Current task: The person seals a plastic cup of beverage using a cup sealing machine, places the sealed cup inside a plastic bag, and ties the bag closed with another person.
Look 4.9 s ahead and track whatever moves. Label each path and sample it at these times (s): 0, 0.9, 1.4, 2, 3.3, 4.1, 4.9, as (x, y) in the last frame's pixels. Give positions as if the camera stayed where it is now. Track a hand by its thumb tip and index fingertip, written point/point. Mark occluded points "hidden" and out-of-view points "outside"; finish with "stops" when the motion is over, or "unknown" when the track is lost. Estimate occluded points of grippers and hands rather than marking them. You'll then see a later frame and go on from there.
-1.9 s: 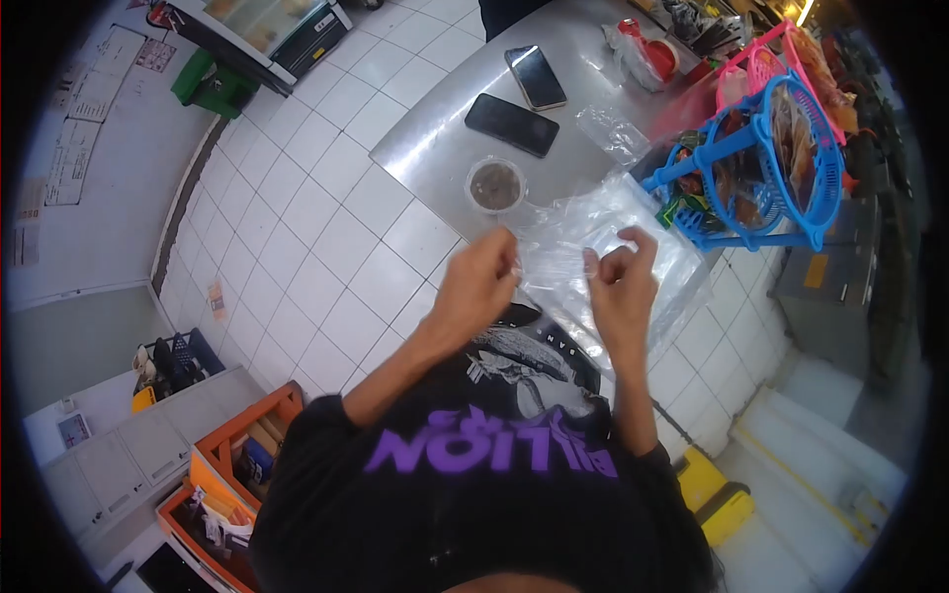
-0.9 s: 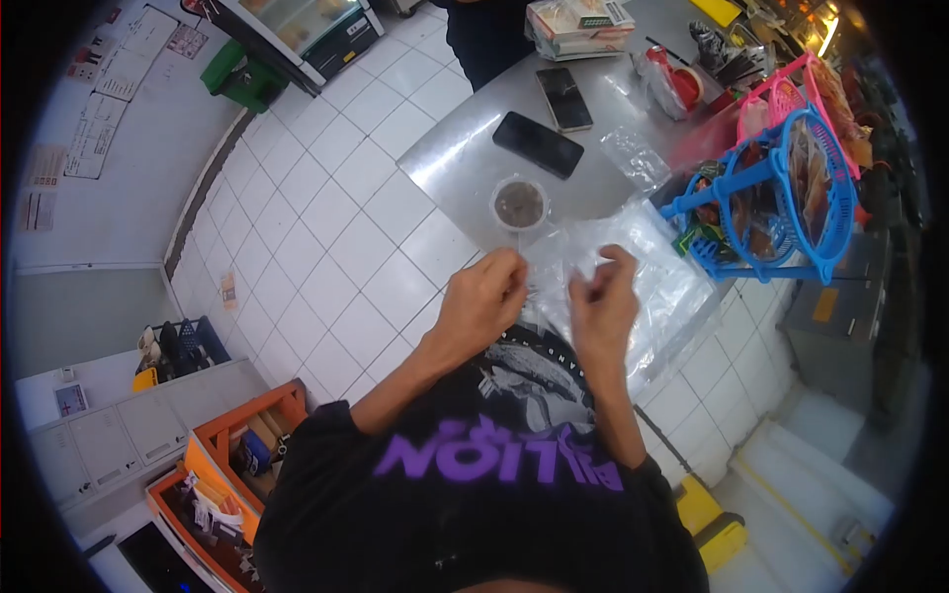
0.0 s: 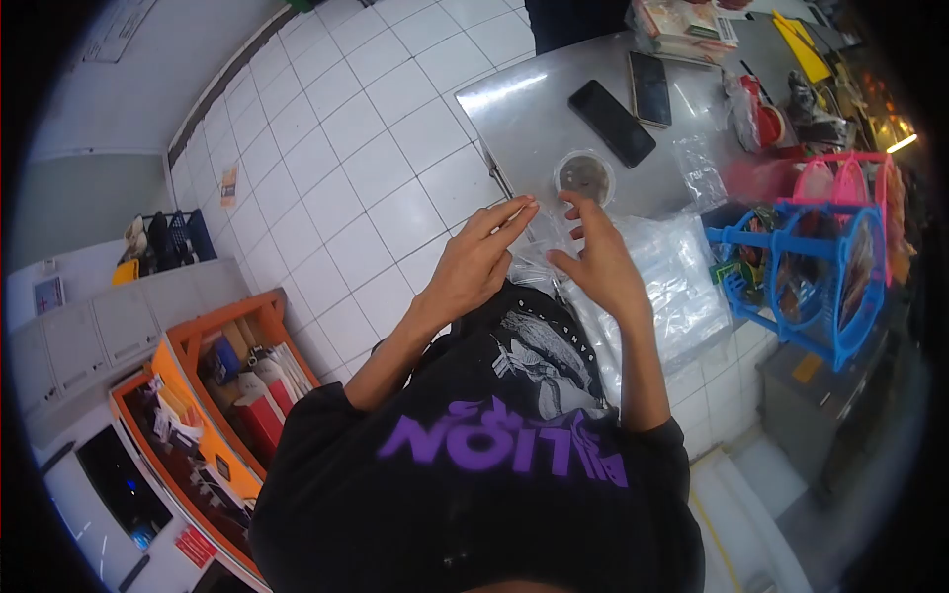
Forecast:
sealed plastic cup of dark drink: (584, 178) (584, 178) (584, 181) (579, 224) (553, 298) (551, 301) (575, 305)
clear plastic carry bag: (540, 245) (527, 225) (506, 212) (553, 218) (560, 276) (560, 290) (580, 301)
left hand: (497, 241)/(536, 214) (500, 202)/(505, 212) (483, 205)/(489, 201) (515, 218)/(514, 209) (561, 269)/(560, 257) (557, 288)/(549, 265) (563, 285)/(568, 273)
right hand: (561, 254)/(566, 200) (566, 226)/(576, 177) (584, 202)/(608, 137) (587, 248)/(628, 188) (558, 314)/(586, 268) (590, 294)/(588, 298) (611, 304)/(611, 299)

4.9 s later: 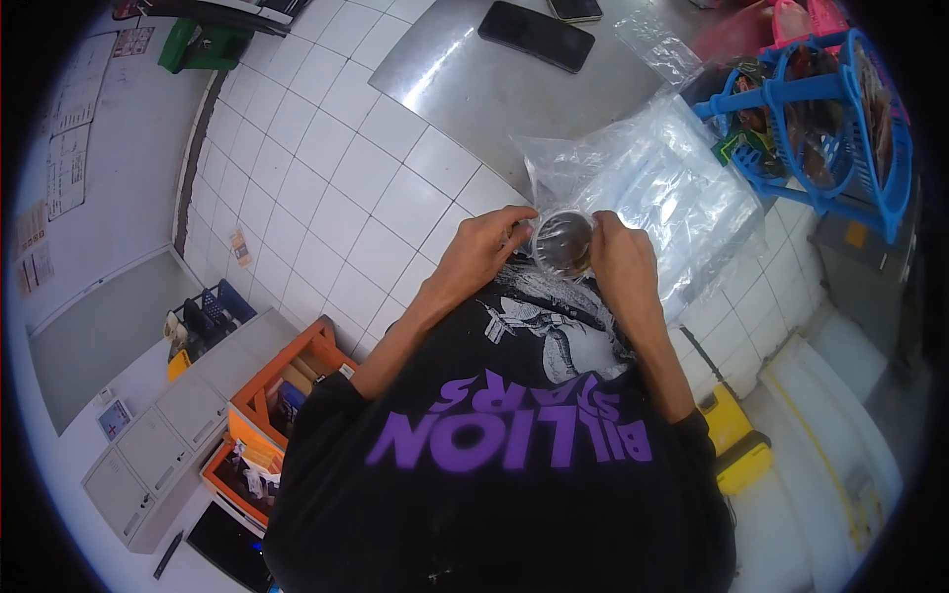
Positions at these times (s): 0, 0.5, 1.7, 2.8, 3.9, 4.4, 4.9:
sealed plastic cup of dark drink: (564, 243) (548, 234) (557, 236) (535, 246) (557, 228) (557, 233) (541, 222)
clear plastic carry bag: (560, 240) (548, 229) (556, 224) (543, 233) (555, 226) (553, 232) (534, 224)
left hand: (531, 230)/(534, 214) (512, 218)/(506, 211) (530, 228)/(516, 206) (504, 230)/(502, 207) (518, 261)/(511, 222) (504, 272)/(504, 250) (487, 213)/(475, 234)
right hand: (599, 231)/(599, 224) (588, 215)/(591, 214) (597, 231)/(599, 228) (580, 261)/(603, 218) (578, 261)/(600, 211) (585, 263)/(595, 219) (559, 257)/(581, 217)

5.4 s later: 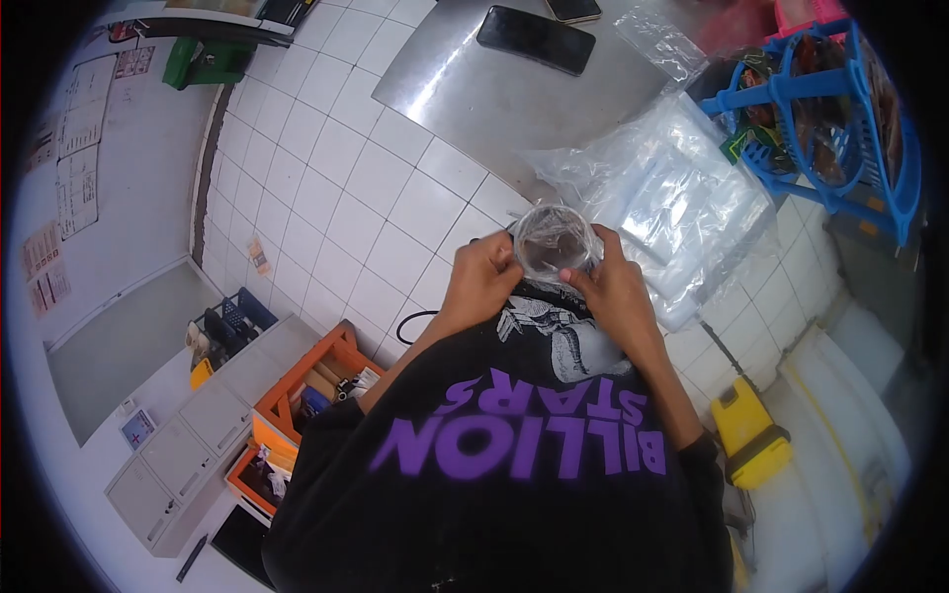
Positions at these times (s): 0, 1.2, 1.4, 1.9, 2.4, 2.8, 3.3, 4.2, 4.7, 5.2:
sealed plastic cup of dark drink: (553, 245) (523, 143) (513, 126) (493, 174) (552, 234) (546, 231) (544, 249) (557, 252) (553, 247) (535, 244)
clear plastic carry bag: (553, 242) (522, 139) (515, 126) (493, 168) (555, 234) (548, 231) (537, 247) (555, 253) (552, 247) (534, 242)
left hand: (514, 264)/(495, 269) (488, 156)/(473, 167) (495, 149)/(479, 154) (540, 166)/(528, 162) (627, 296)/(631, 278) (571, 286)/(563, 270) (530, 268)/(523, 276) (531, 274)/(520, 276) (526, 278)/(519, 285) (540, 277)/(540, 281)
right hand: (565, 274)/(596, 236) (579, 116)/(587, 127) (556, 128)/(566, 107) (561, 165)/(514, 105) (609, 260)/(578, 205) (583, 235)/(591, 218) (554, 243)/(571, 207) (560, 273)/(594, 223) (549, 266)/(610, 226) (543, 265)/(590, 216)

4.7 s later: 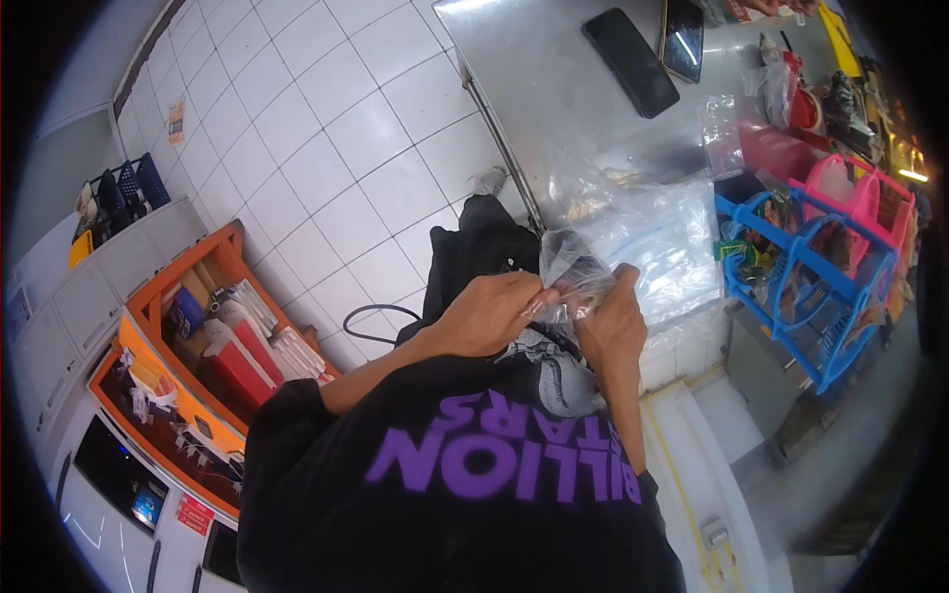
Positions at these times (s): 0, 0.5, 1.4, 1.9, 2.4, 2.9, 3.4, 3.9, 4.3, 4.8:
sealed plastic cup of dark drink: (574, 276) (565, 271) (600, 255) (679, 260) (747, 267) (745, 311) (716, 328) (658, 479) (563, 545) (526, 549)
clear plastic carry bag: (572, 276) (566, 268) (596, 230) (639, 195) (771, 301) (766, 348) (730, 356) (657, 491) (563, 552) (527, 549)
left hand: (550, 303)/(532, 303) (588, 322)/(581, 323) (590, 179)/(602, 199) (740, 285)/(748, 256) (598, 177)/(623, 164) (649, 238)/(646, 259) (703, 267)/(731, 293) (669, 450)/(669, 460) (582, 528)/(573, 533) (536, 539)/(528, 540)
right hand: (557, 290)/(618, 273) (551, 285)/(610, 258) (576, 283)/(655, 204) (626, 241)/(667, 186) (860, 313)/(825, 294) (863, 386)/(844, 361) (760, 433)/(768, 413) (614, 524)/(621, 528) (531, 564)/(536, 571) (511, 556)/(516, 559)

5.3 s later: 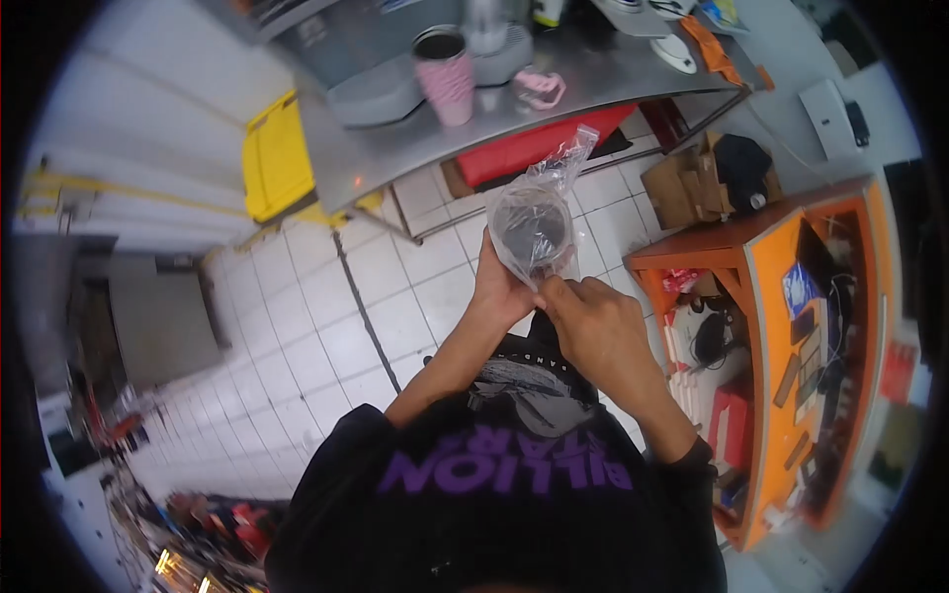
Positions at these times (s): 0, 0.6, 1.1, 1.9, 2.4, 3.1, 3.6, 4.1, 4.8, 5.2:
sealed plastic cup of dark drink: (532, 230) (618, 105) (623, 80) (583, 60) stops
clear plastic carry bag: (534, 224) (636, 78) (641, 51) (654, 50) (627, 74) (600, 58) (585, 61) stops
empty clear plastic cup: (488, 30) (488, 30) (488, 30) (488, 30) (488, 30) (488, 30) (476, 20) (476, 21) (487, 15) (566, 25)
left hand: (500, 213)/(537, 205) (621, 77)/(640, 79) (619, 59)/(595, 62) (656, 26)/(645, 20) (658, 40)/(629, 22) (617, 67)/(590, 43) (604, 58)/(582, 40) (504, 39)/(466, 38) (502, 35)/(470, 33) (504, 31)/(477, 34)
right hand: (561, 309)/(555, 291) (678, 90)/(672, 86) (675, 63)/(674, 62) (678, 65)/(669, 50) (641, 74)/(641, 59) (624, 52)/(617, 40) (495, 7)/outside (484, 6)/outside outside (598, 5)/outside

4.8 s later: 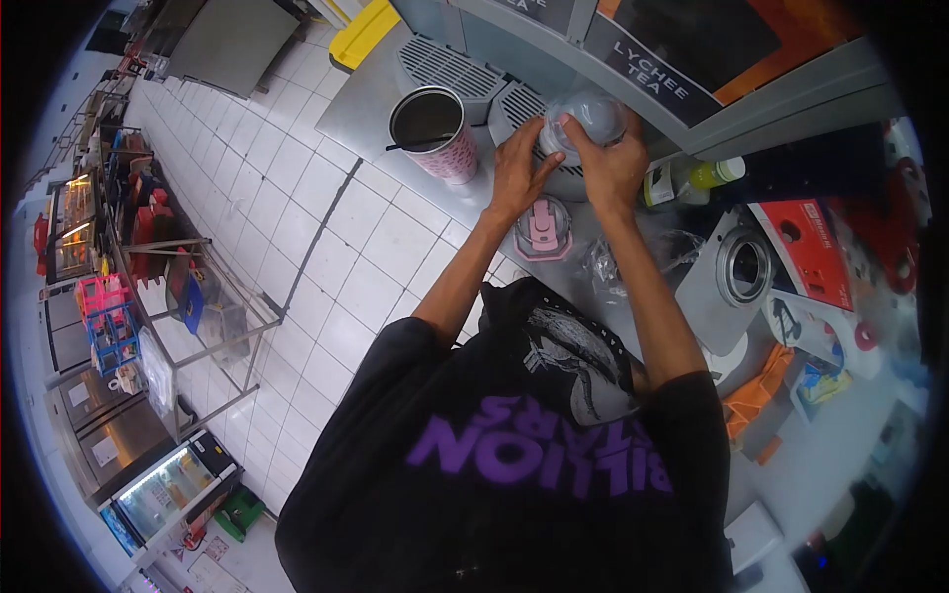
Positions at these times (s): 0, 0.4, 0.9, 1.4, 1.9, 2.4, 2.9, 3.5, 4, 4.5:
sealed plastic cup of dark drink: (609, 267) (609, 267) (609, 267) (609, 267) (609, 267) (609, 267) (609, 267) (604, 263) (428, 335) (275, 393)
clear plastic carry bag: (612, 267) (612, 267) (612, 267) (612, 267) (619, 262) (611, 258) (615, 259) (616, 257) (511, 348) (255, 421)
empty clear plastic cup: (584, 123) (592, 242) (724, 384) (788, 362) hidden hidden hidden hidden hidden hidden
left hand: (563, 158)/(541, 121) (552, 161)/(529, 132) (630, 343)/(592, 249) (634, 279)/(617, 227) (616, 266)/(611, 253) (606, 262)/(604, 251) (601, 242)/(602, 236) (612, 274)/(613, 222) (555, 376)/(510, 329) (236, 446)/(226, 432)
right hand: (562, 122)/(609, 98) (575, 294)/(658, 226) (764, 412)/(747, 362) (776, 372)/(797, 365) (730, 319)/(736, 305) (633, 235)/(665, 214) (664, 248)/(672, 236) (650, 259)/(666, 213) (475, 419)/(430, 388) (231, 439)/(183, 405)

